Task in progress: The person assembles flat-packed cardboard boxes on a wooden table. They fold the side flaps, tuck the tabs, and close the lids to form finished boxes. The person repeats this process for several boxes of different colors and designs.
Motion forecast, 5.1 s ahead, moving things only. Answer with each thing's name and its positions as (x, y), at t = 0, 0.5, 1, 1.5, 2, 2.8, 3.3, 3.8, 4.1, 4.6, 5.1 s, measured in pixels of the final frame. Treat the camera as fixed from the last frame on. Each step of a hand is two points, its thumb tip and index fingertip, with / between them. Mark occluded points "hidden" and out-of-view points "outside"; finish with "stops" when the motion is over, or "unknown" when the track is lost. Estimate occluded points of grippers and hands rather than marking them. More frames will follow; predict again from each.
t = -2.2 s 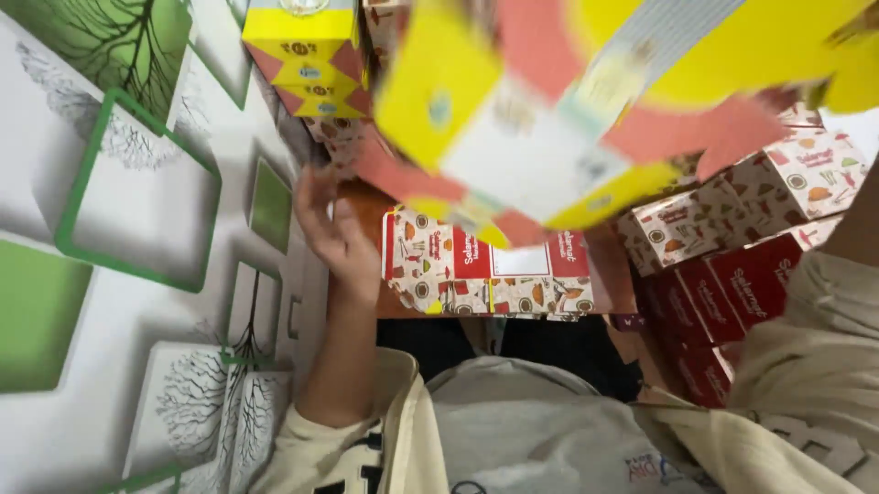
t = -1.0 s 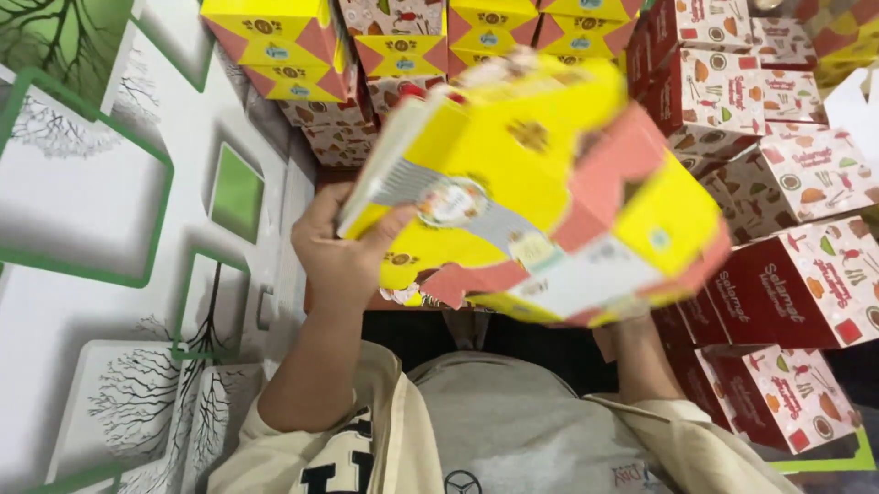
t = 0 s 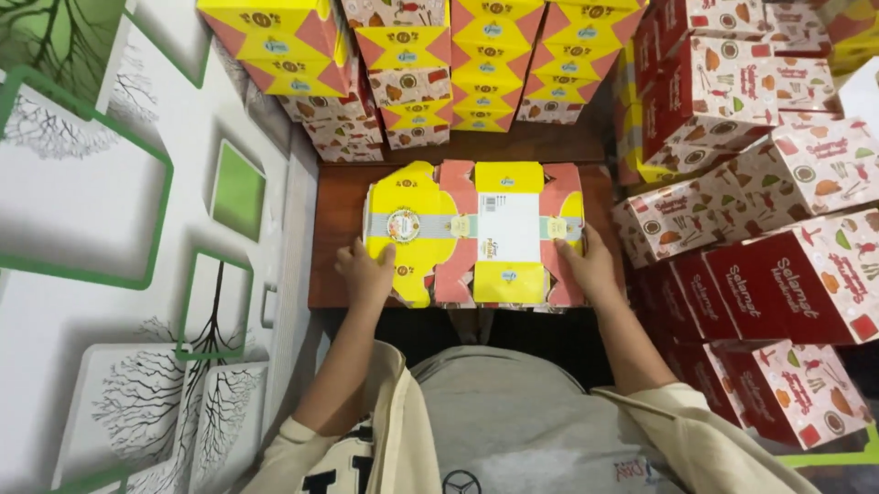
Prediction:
yellow and pink cardboard box: (475, 231) (479, 231) (479, 231) (482, 233) (492, 226) (502, 221) (497, 222) (485, 232) (488, 238) (480, 228) (478, 228)
left hand: (398, 249)/(362, 243) (417, 250)/(394, 222) (425, 253)/(397, 221) (425, 256)/(399, 223) (429, 259)/(406, 227) (425, 256)/(394, 223) (401, 242)/(352, 207) (389, 236)/(355, 203) (374, 240)/(351, 210) (478, 247)/(473, 217) (448, 233)/(417, 201)
right hand: (547, 244)/(575, 225) (557, 247)/(585, 234) (557, 241)/(577, 237) (564, 241)/(580, 238) (578, 234)/(585, 241) (599, 237)/(602, 228) (618, 222)/(620, 218) (601, 233)/(591, 224) (585, 234)/(596, 210) (518, 230)/(531, 203) (535, 230)/(568, 208)

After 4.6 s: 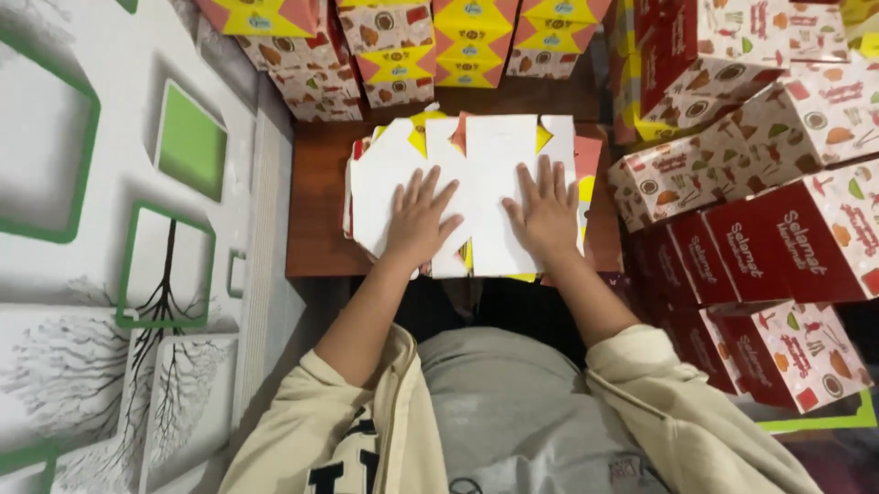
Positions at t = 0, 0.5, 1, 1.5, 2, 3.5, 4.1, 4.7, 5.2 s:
yellow and pink cardboard box: (464, 195) (463, 195) (467, 192) (443, 195) (442, 194) (472, 189) (475, 186) (481, 186) (485, 190)
left hand: (462, 216)/(457, 184) (429, 201)/(396, 167) (435, 206)/(396, 165) (436, 204)/(396, 164) (405, 196)/(362, 166) (432, 189)/(424, 185) (465, 201)/(430, 169) (473, 205)/(444, 173) (464, 206)/(447, 177)
right hand: (505, 197)/(519, 168) (523, 197)/(559, 173) (545, 211)/(581, 170) (487, 199)/(502, 169) (473, 189)/(488, 155) (502, 174)/(496, 157) (490, 189)/(495, 162) (490, 198)/(502, 162) (485, 186)/(492, 156)

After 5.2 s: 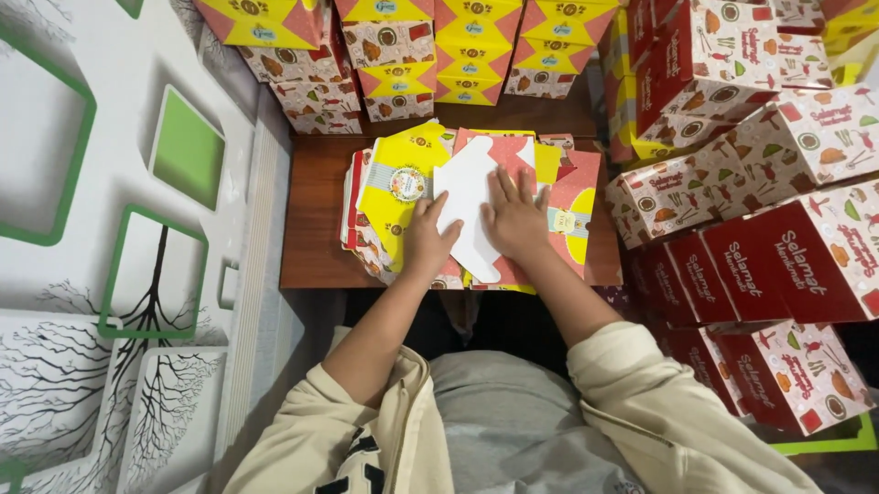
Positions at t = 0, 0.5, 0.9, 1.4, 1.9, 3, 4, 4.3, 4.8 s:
yellow and pink cardboard box: (482, 209) (487, 209) (487, 209) (451, 207) (445, 209) (442, 198) (439, 197) stops
left hand: (460, 224)/(444, 195) (441, 210)/(439, 193) (444, 212)/(443, 190) (364, 202)/(367, 180) (364, 260)/(388, 226) (462, 227)/(448, 192) (474, 214)/(446, 157) (456, 183)/(457, 196) (442, 187)/(391, 154)
right hand: (482, 205)/(489, 175) (472, 192)/(492, 166) (470, 194)/(488, 165) (516, 230)/(496, 232) (543, 238)/(540, 235) (506, 224)/(515, 197) (470, 219)/(491, 179) (471, 219)/(499, 175) (473, 217)/(485, 186)

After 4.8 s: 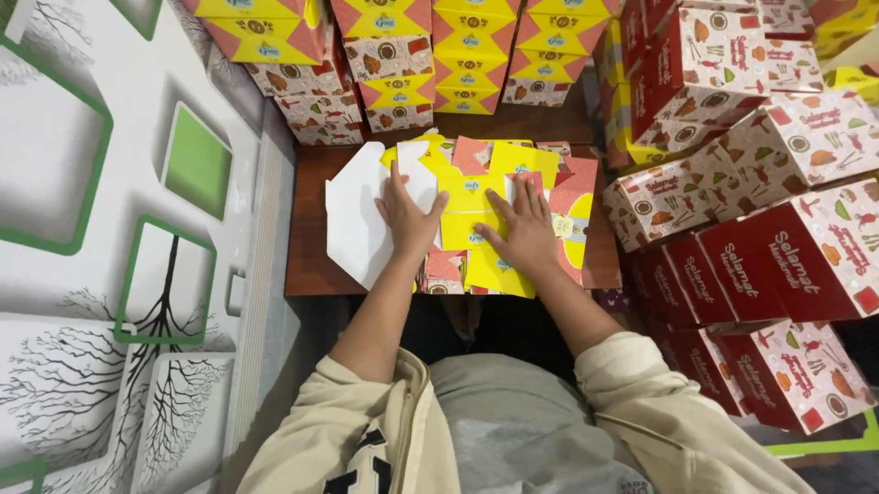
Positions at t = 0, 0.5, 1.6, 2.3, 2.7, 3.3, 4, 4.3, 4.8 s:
left hand: (443, 194)/(394, 162) (410, 174)/(385, 159) (385, 202)/(380, 190) (373, 251)/(328, 187) (383, 237)/(383, 210) (456, 230)/(446, 234) (437, 242)/(442, 217) (416, 252)/(420, 251) (468, 259)/(467, 242)
right hand: (475, 223)/(486, 192) (476, 223)/(487, 193) (474, 222)/(486, 191) (475, 221)/(487, 191) (476, 224)/(489, 189) (546, 238)/(538, 233) (501, 229)/(490, 230) (496, 225)/(496, 227) (495, 229)/(498, 235)

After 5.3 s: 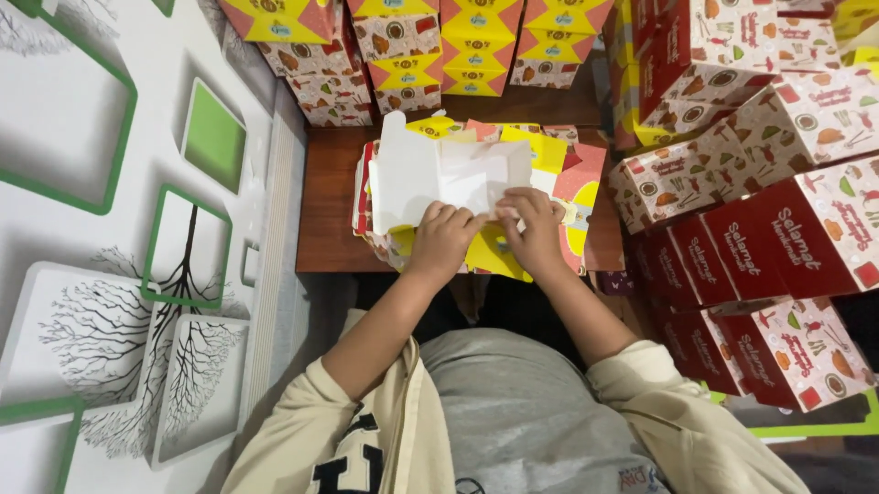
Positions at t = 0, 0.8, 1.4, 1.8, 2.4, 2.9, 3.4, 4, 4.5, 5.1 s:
yellow and pink cardboard box: (453, 177) (462, 183) (481, 162) (478, 160) (480, 159) (486, 154) (465, 180) (476, 166) (482, 189) (481, 195)
left hand: (474, 229)/(484, 217) (511, 242)/(498, 207) (460, 217)/(460, 217) (460, 218)/(462, 212) (444, 209)/(446, 204) (467, 206)/(471, 183) (424, 193)/(418, 178) (438, 189)/(406, 151) (432, 212)/(431, 172) (449, 229)/(438, 178)
right hand: (503, 216)/(500, 208) (532, 198)/(517, 185) (516, 196)/(515, 193) (491, 201)/(491, 201) (487, 198)/(483, 198) (482, 208)/(475, 206) (529, 189)/(513, 184) (532, 124)/(556, 80) (532, 210)/(534, 181) (523, 216)/(522, 191)

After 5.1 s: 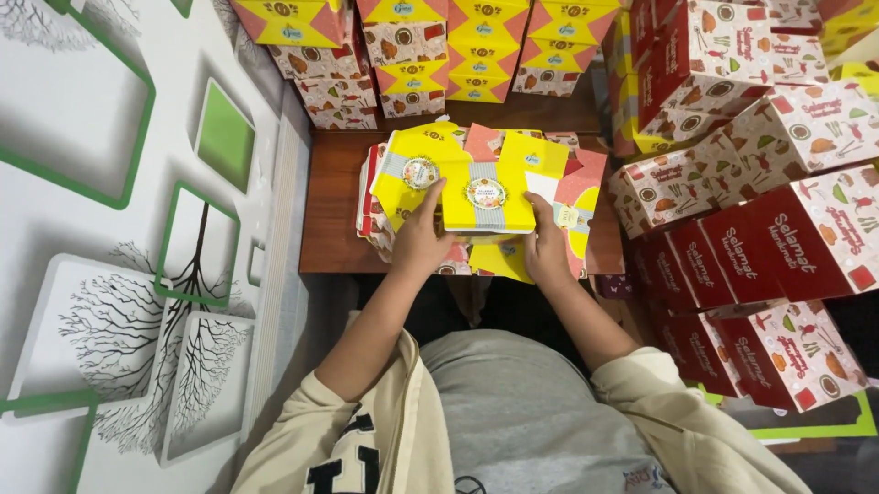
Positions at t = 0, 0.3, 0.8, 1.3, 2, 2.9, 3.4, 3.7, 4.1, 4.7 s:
yellow and pink cardboard box: (485, 196) (489, 191) (486, 186) (486, 187) (483, 193) (482, 196) (425, 171) (327, 152) (327, 141) (329, 156)
left hand: (452, 230)/(443, 179) (444, 224)/(443, 178) (467, 217)/(443, 169) (464, 214)/(446, 168) (452, 230)/(453, 215) (450, 238)/(452, 227) (436, 231)/(384, 178) (370, 190)/(295, 160) (371, 182)/(303, 157) (419, 213)/(369, 198)
right hand: (526, 218)/(525, 193) (539, 200)/(531, 172) (517, 216)/(524, 176) (507, 220)/(522, 179) (514, 225)/(524, 206) (525, 232)/(519, 227) (535, 219)/(541, 193) (529, 222)/(527, 202) (527, 222)/(523, 213) (540, 213)/(537, 207)

